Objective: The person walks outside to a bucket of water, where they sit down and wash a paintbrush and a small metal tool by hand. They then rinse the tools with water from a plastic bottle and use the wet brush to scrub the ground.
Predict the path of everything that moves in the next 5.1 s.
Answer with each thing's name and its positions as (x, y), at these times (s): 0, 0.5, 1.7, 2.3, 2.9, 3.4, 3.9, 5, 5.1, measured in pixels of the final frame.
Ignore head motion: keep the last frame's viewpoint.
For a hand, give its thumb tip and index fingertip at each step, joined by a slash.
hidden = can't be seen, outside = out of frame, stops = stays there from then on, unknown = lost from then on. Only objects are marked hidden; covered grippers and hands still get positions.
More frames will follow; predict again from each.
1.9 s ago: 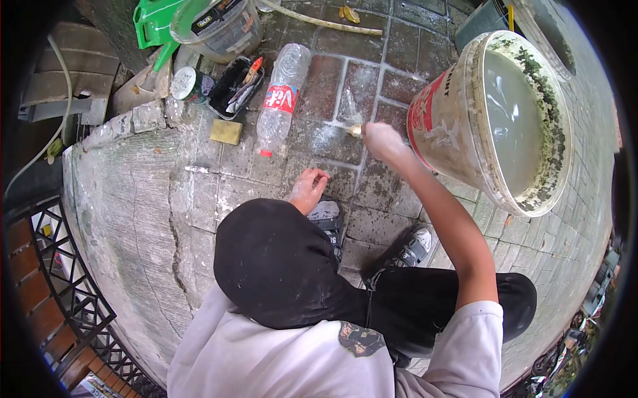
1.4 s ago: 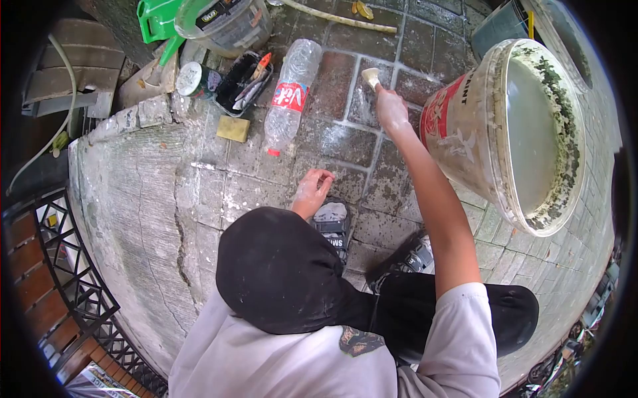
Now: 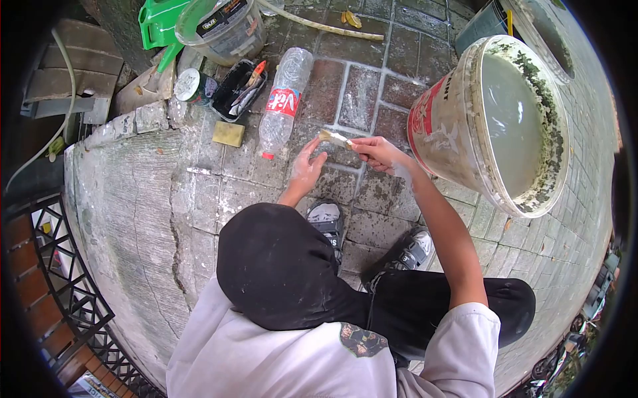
paintbrush with orange-tipped wooden handle: (344, 142) (344, 149) (318, 121) (345, 99) (351, 87) (365, 29) (376, 26) (373, 40) (372, 41)
left hand: (325, 154)/(319, 138) (321, 147)/(323, 139) (315, 111)/(317, 102) (356, 76)/(354, 78) (369, 66)/(364, 70) (382, 29)/(364, 28) (388, 20)/(390, 29) (404, 40)/(400, 30) (405, 38)/(402, 23)
right hand: (356, 148)/(347, 144) (354, 155)/(347, 150) (541, 110)/(535, 116) (503, 42)/(487, 45) (508, 98)/(502, 106) outside (510, 95)/(502, 103) (512, 59)/(499, 61) (519, 14)/(498, 16)

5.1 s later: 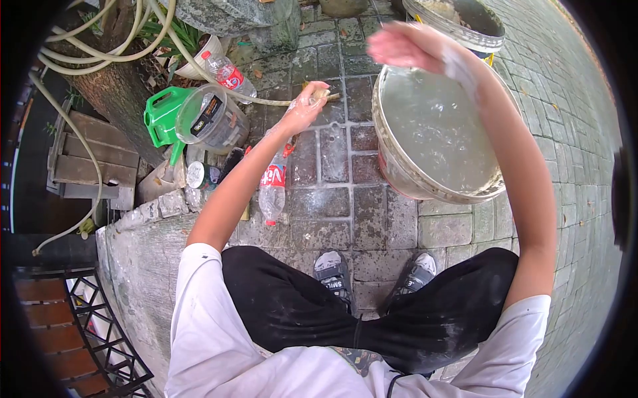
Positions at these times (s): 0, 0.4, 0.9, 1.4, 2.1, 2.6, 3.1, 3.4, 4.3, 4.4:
paintbrush with orange-tipped wooden handle: (307, 111) (305, 105) (310, 104) (314, 94) (319, 117) (309, 89) (321, 106) (328, 97) (334, 100) (337, 97)
left hand: (328, 98)/(325, 86) (324, 96)/(315, 83) (328, 101)/(314, 98) (331, 93)/(320, 91) (338, 99)/(333, 96) (331, 81)/(310, 92) (336, 94)/(333, 83) (345, 89)/(339, 81) (342, 82)/(342, 95) (346, 83)/(341, 93)
right hand: (383, 26)/(373, 41) (407, 19)/(398, 21) (454, 103)/(454, 109) (367, 22)/(360, 32) (401, 30)/(391, 41) (439, 55)/(436, 63) (424, 50)/(414, 62) (356, 31)/(349, 36) (394, 33)/(381, 48) (348, 31)/(341, 45)

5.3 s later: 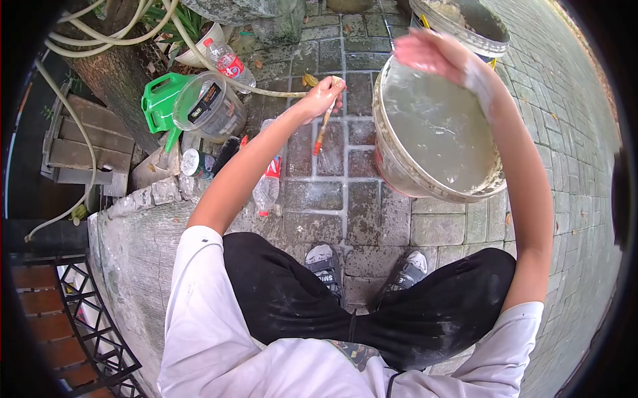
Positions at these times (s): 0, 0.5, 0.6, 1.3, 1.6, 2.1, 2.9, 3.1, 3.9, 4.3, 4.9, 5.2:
paintbrush with orange-tipped wooden handle: (328, 111) (316, 103) (314, 99) (329, 80) (327, 76) (329, 73) (331, 77) (331, 78) (327, 84) (324, 89) (326, 78) (323, 78)
left hand: (344, 81)/(346, 90) (340, 56)/(336, 80) (339, 49)/(335, 74) (322, 33)/(323, 39) (324, 37)/(328, 38) (325, 47)/(313, 47) (332, 58)/(306, 46) (332, 62)/(309, 56) (330, 71)/(312, 72) (329, 76)/(313, 81) (318, 56)/(313, 61) (313, 58)/(312, 61)
right hand: (413, 32)/(399, 44) (379, 35)/(369, 41) (380, 35)/(371, 40) (319, 81)/(321, 70) (318, 87)/(322, 73) (328, 87)/(335, 72) (329, 89)/(334, 80) (328, 90)/(333, 84) (328, 97)/(331, 93) (326, 103)/(328, 95) (327, 92)/(330, 81) (324, 91)/(331, 71)

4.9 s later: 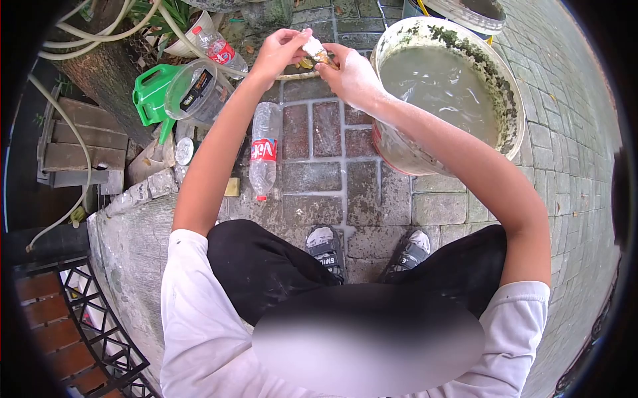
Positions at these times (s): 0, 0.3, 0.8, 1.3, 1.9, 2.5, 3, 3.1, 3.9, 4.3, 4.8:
paintbrush with orange-tipped wooden handle: (319, 54) (316, 55) (315, 49) (314, 43) (321, 43) (318, 40) (322, 38) (322, 37) (314, 39) (309, 55) (302, 63)
left hand: (309, 33)/(305, 38) (305, 35)/(304, 39) (275, 23)/(268, 25) (297, 24)/(306, 29) (307, 31)/(315, 36) (306, 28)/(318, 34) (304, 30)/(313, 35) (303, 33)/(311, 37) (307, 30)/(315, 33) (298, 34)/(308, 35) (302, 42)/(314, 43)
right hand: (321, 68)/(323, 57) (318, 66)/(323, 47) (317, 61)/(321, 42) (317, 56)/(320, 34) (321, 55)/(322, 37) (323, 56)/(323, 33) (322, 52)/(325, 33) (323, 53)/(326, 35) (319, 57)/(330, 39) (396, 13)/(387, 17) (410, 75)/(413, 82)

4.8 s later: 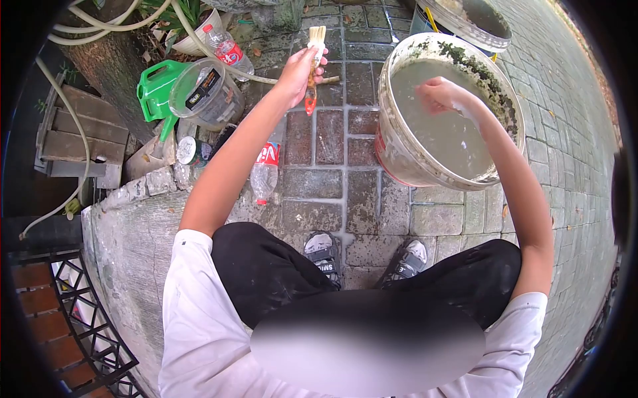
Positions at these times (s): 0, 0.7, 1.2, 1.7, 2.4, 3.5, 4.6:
paintbrush with orange-tipped wooden handle: (314, 70) (318, 72) (314, 74) (316, 77) (317, 88) (331, 96) (316, 99)
left hand: (317, 50)/(327, 51) (327, 55)/(335, 62) (319, 51)/(329, 63) (323, 48)/(328, 72) (329, 60)/(332, 54) (342, 56)/(347, 61) (336, 48)/(341, 70)
right hand: (418, 88)/(419, 96) (425, 100)/(426, 100) (429, 103)/(433, 101) (430, 106)/(433, 104) (428, 106)/(431, 105) (335, 32)/(332, 45) (433, 92)/(436, 103)

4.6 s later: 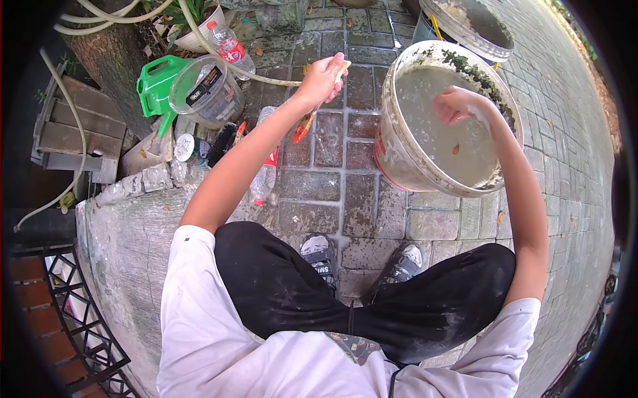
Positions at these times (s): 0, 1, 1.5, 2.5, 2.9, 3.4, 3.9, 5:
paintbrush with orange-tipped wooden handle: (320, 101) (341, 100) (330, 100) (345, 101) (343, 105) (336, 110) (332, 107) (322, 100)
left hand: (343, 52)/(346, 74) (355, 70)/(359, 67) (345, 68)/(349, 72) (357, 76)/(359, 69) (361, 83)/(364, 81) (348, 98)/(351, 88) (344, 99)/(344, 90) (342, 89)/(340, 84)
right hand: (435, 99)/(437, 110) (437, 34)/(423, 41) (444, 94)/(450, 104) (400, 24)/(389, 39) (445, 70)/(453, 84) (449, 96)/(452, 102) (459, 101)/(460, 103) (459, 102)/(461, 102)

